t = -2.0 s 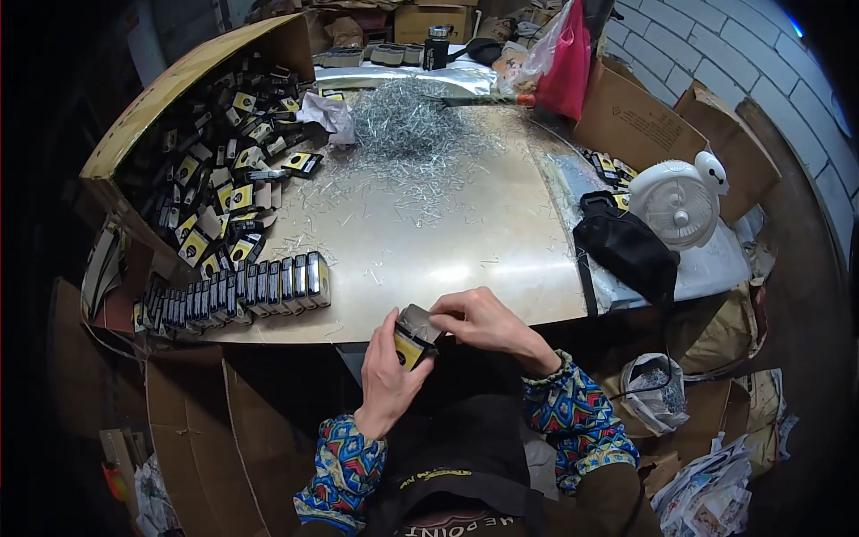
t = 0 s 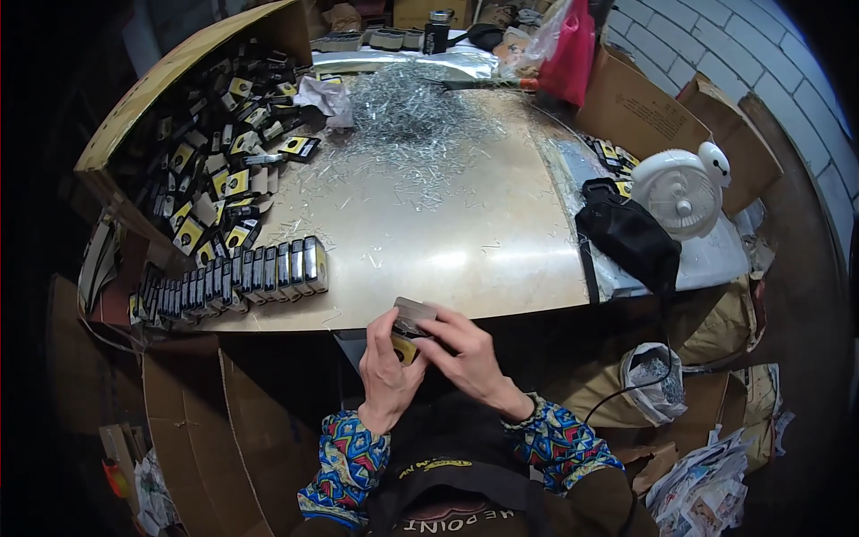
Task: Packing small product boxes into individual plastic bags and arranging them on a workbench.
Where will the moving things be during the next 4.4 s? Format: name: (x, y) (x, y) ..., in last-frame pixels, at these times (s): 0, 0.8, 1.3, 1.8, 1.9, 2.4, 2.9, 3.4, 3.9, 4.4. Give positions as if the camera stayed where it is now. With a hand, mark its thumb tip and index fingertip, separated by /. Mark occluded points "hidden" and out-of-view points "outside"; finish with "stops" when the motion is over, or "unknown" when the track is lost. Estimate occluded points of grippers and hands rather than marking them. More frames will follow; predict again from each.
small black and yellow box: (407, 336) (385, 328) (366, 326) (469, 251) (468, 270) (347, 256) stops
small black and yellow box: (298, 146) (298, 146) (298, 146) (298, 146) (298, 146) (298, 146) (304, 154) (312, 116) (254, 292) (402, 420)
left hand: (427, 345)/(397, 311) (410, 328)/(393, 310) (388, 325)/(373, 304) (402, 318)/(394, 292) (426, 300)/(417, 271) (317, 255)/(309, 232) (289, 166)/(298, 149) (305, 128)/(289, 129) (245, 261)/(254, 256) (400, 409)/(398, 400)
right hand: (419, 344)/(421, 321) (416, 328)/(411, 318) (408, 347)/(405, 332) (473, 276)/(466, 252) (472, 275)/(468, 252) (425, 199)/(424, 191) (395, 221)/(391, 199) (449, 226)/(447, 202) (412, 276)/(397, 250) (374, 328)/(377, 290)

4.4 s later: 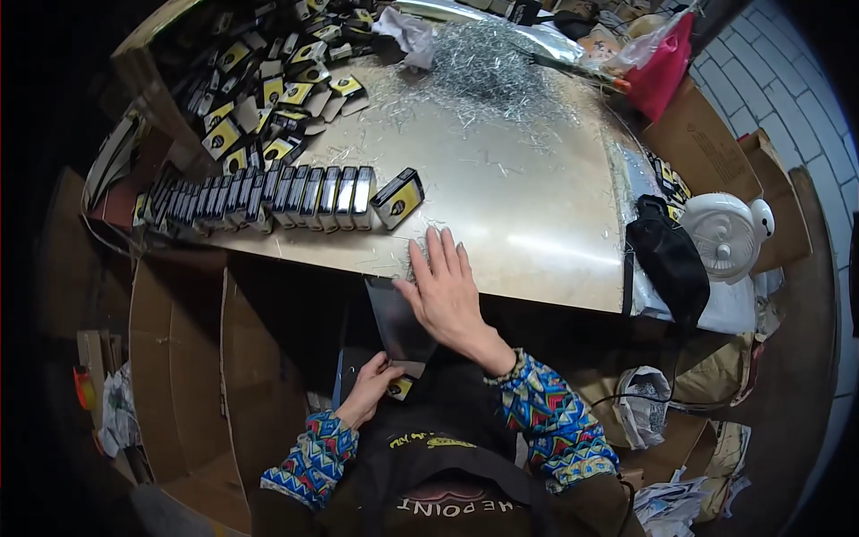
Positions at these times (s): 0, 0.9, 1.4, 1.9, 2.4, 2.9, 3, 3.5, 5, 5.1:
small black and yellow box: (400, 383) (397, 375) (409, 341) (405, 334) (413, 334) (412, 332) (412, 332) (402, 324) (422, 322) (423, 322)
left hand: (399, 371)/(400, 360) (406, 388)/(387, 357) (419, 364)/(392, 316) (427, 351)/(395, 303) (433, 351)/(409, 306) (431, 350)/(410, 304) (432, 350)/(407, 303) (431, 339)/(389, 295) (436, 336)/(411, 285) (435, 337)/(411, 284)
right hand: (402, 281)/(415, 242) (410, 397)/(392, 379) (444, 325)/(439, 315) (433, 339)/(427, 316) (434, 330)/(435, 314) (430, 330)/(433, 324) (432, 325)/(435, 321) (426, 334)/(433, 293) (439, 317)/(441, 303) (436, 319)/(437, 309)

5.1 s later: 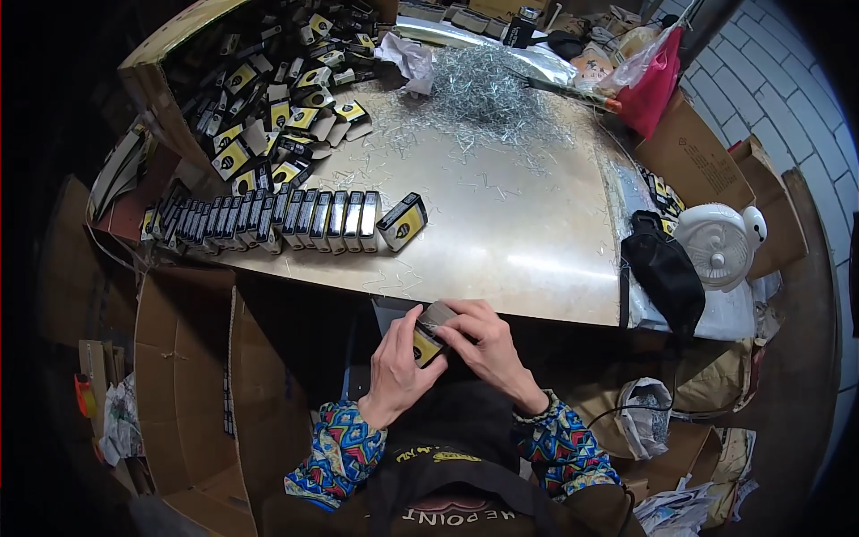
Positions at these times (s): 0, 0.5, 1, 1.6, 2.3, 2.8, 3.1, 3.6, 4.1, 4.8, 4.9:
small black and yellow box: (428, 341) (429, 343) (429, 341) (453, 309) (408, 218) stops
small black and yellow box: (350, 111) (350, 111) (350, 111) (350, 111) (350, 111) (348, 122) (359, 105) (346, 158) (367, 381) (406, 395) (408, 396)
left hand: (439, 355)/(416, 305) (444, 351)/(415, 306) (439, 350)/(418, 315) (455, 338)/(430, 289) (375, 185)/(375, 160) (340, 140)/(355, 115) (352, 122)/(342, 101) (359, 154)/(344, 148) (364, 364)/(368, 357) (417, 397)/(409, 380) (420, 405)/(403, 380)
right hand: (439, 338)/(441, 328) (440, 341)/(439, 320) (440, 338)/(437, 324) (493, 303)/(490, 286) (414, 161)/(416, 144) (510, 170)/(516, 157) (486, 206)/(490, 178) (470, 214)/(475, 190) (453, 242)/(456, 214) (441, 351)/(424, 339) (425, 364)/(411, 350)

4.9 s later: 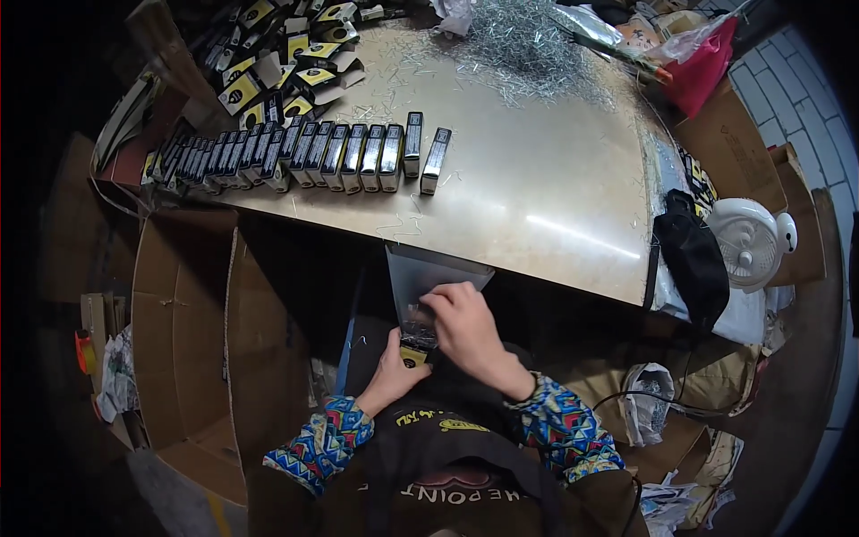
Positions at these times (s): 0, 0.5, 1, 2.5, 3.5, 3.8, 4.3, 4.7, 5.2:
small black and yellow box: (415, 352) (395, 354) (439, 325) (469, 300) hidden hidden (359, 300) (373, 344) (402, 343)
left hand: (427, 361)/(411, 333) (383, 357)/(375, 309) (423, 322)/(411, 271) (464, 319)/(452, 264) (519, 167)/(553, 138) (510, 98)/(550, 82) (327, 264)/(354, 267) (366, 326)/(368, 317) (401, 340)/(406, 325)
right hand: (438, 319)/(425, 303) (400, 341)/(403, 340) (440, 327)/(440, 322) (512, 298)/(509, 272) (551, 232)/(541, 219) (549, 204)/(566, 187) (557, 116)/(558, 113) (552, 145)/(551, 132) (532, 192)/(534, 167)

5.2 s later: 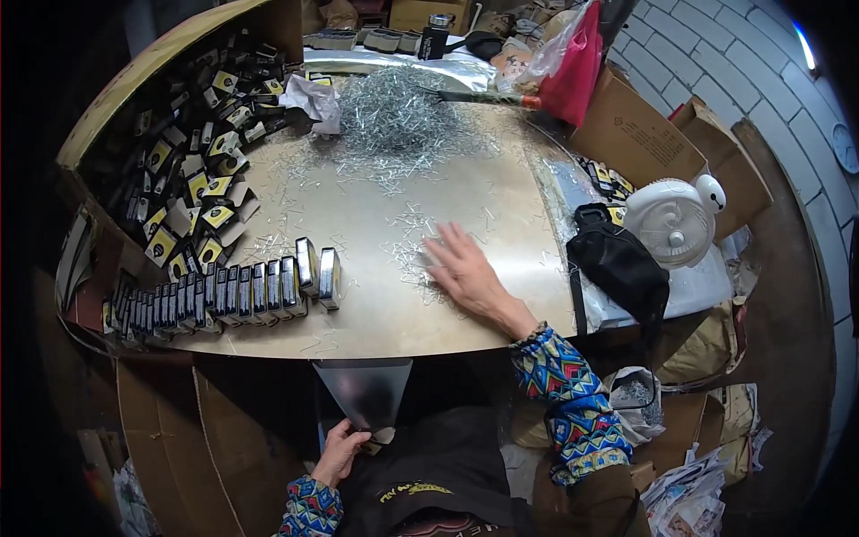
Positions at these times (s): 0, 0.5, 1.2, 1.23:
right hand: (433, 271)/(427, 247) (397, 270)/(393, 244) (385, 339)/(373, 302) (391, 321)/(383, 283)

